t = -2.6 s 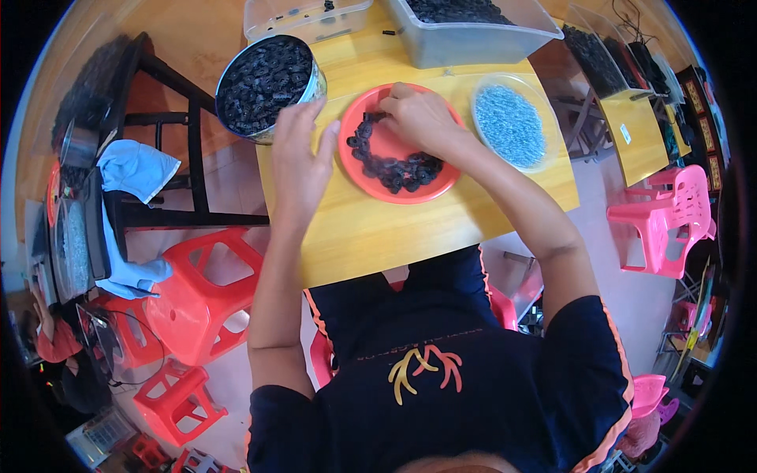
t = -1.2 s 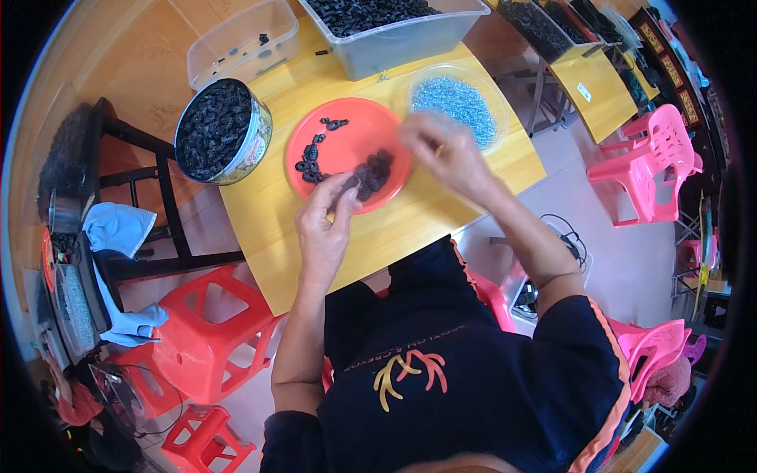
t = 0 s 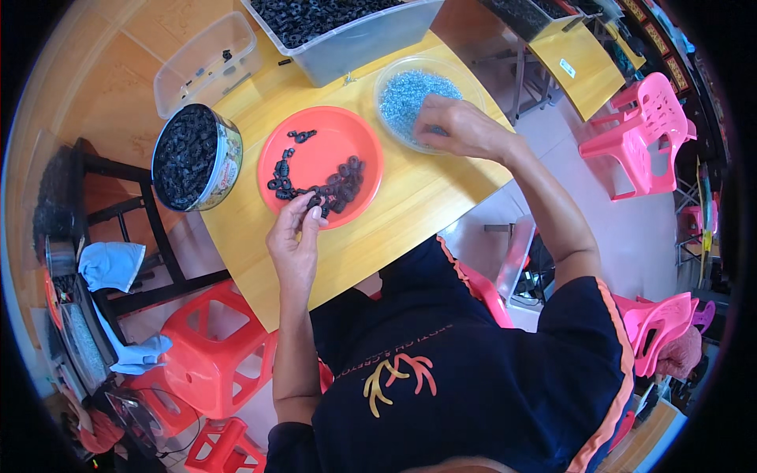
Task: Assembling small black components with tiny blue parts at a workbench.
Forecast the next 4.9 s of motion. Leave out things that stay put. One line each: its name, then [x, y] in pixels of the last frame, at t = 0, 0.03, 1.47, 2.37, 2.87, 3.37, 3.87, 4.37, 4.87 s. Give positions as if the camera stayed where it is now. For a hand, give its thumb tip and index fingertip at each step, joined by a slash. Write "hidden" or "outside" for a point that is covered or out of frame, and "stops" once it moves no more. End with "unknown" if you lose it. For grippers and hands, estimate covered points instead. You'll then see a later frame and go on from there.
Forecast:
small black plastic clip piece: [315, 202] [315, 202] [316, 203] [321, 194] [340, 184] [341, 186] [339, 187] [336, 191] [311, 192]
tiny bluish metal spring: hidden hidden hidden [397, 101] [346, 170] [340, 176] [340, 171] [336, 183] [311, 189]
left hand: [315, 210]/[312, 195] [315, 210]/[312, 195] [317, 210]/[313, 196] [318, 203]/[319, 189] [340, 196]/[336, 179] [341, 196]/[337, 185] [335, 198]/[331, 187] [335, 197]/[330, 187] [314, 201]/[311, 191]
right hand: [429, 139]/[425, 132] [428, 138]/[425, 131] [419, 135]/[420, 129] [405, 91]/[400, 100] [352, 161]/[341, 166] [348, 184]/[337, 173] [348, 173]/[340, 168] [345, 186]/[337, 176] [317, 151]/[313, 142]

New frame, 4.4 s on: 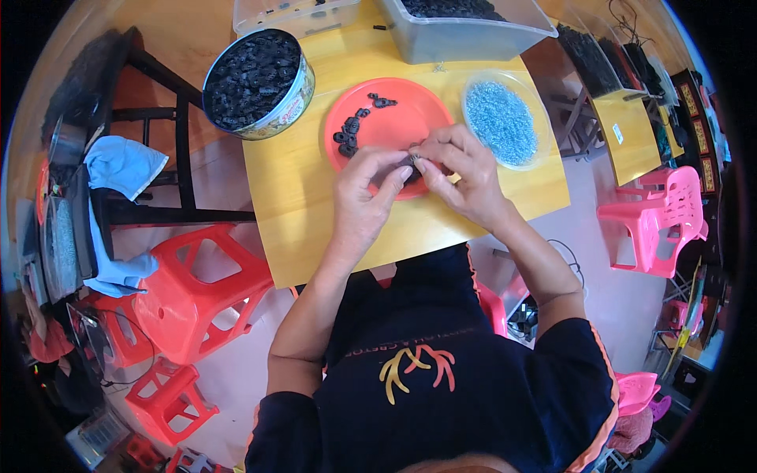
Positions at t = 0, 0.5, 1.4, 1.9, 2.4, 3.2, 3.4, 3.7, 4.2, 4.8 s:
small black plastic clip piece: [409, 164] [380, 157] [368, 155] [395, 164] [400, 166] [406, 180] [404, 177] [405, 176] [400, 174] [412, 176]
small black plastic clip piece: [376, 99] [376, 99] [392, 132] [403, 155] [407, 161] [418, 175] [414, 173] [416, 173] [419, 172] [422, 171]
tiny bluish metal spring: [414, 157] [381, 154] [369, 151] hidden hidden hidden hidden hidden hidden hidden
left hand: [407, 170]/[405, 158] [380, 166]/[380, 156] [368, 163]/[367, 153] [392, 172]/[395, 161] [394, 173]/[398, 164] [401, 184]/[404, 177] [400, 183]/[403, 178] [401, 178]/[404, 175] [394, 175]/[398, 169] [406, 180]/[412, 175]
right hand: [422, 163]/[420, 151] [400, 120]/[398, 111] [396, 131]/[388, 128] [411, 154]/[401, 145] [412, 161]/[405, 156] [421, 188]/[432, 176] [421, 184]/[431, 174] [419, 179]/[430, 176] [412, 175]/[421, 174] [429, 180]/[440, 181]

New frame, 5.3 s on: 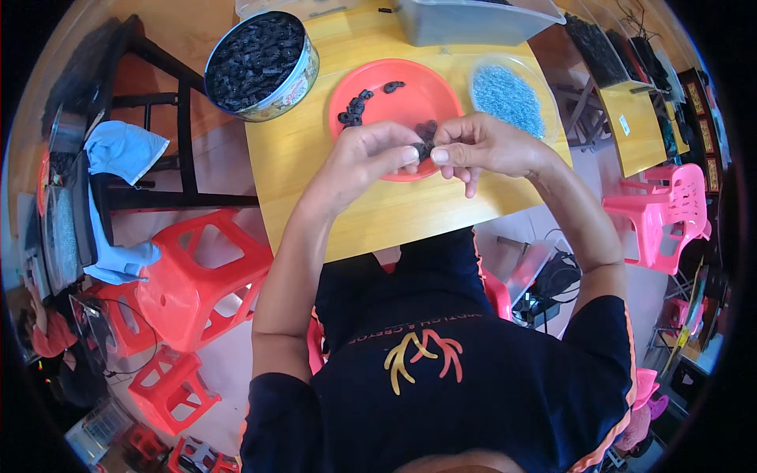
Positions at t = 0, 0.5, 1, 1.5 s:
left hand: [411, 155]/[417, 151] [414, 151]/[423, 143] [420, 155]/[423, 135] [425, 167]/[429, 144]
right hand: [434, 153]/[441, 168] [437, 122]/[412, 147] [443, 117]/[414, 148] [443, 139]/[424, 161]

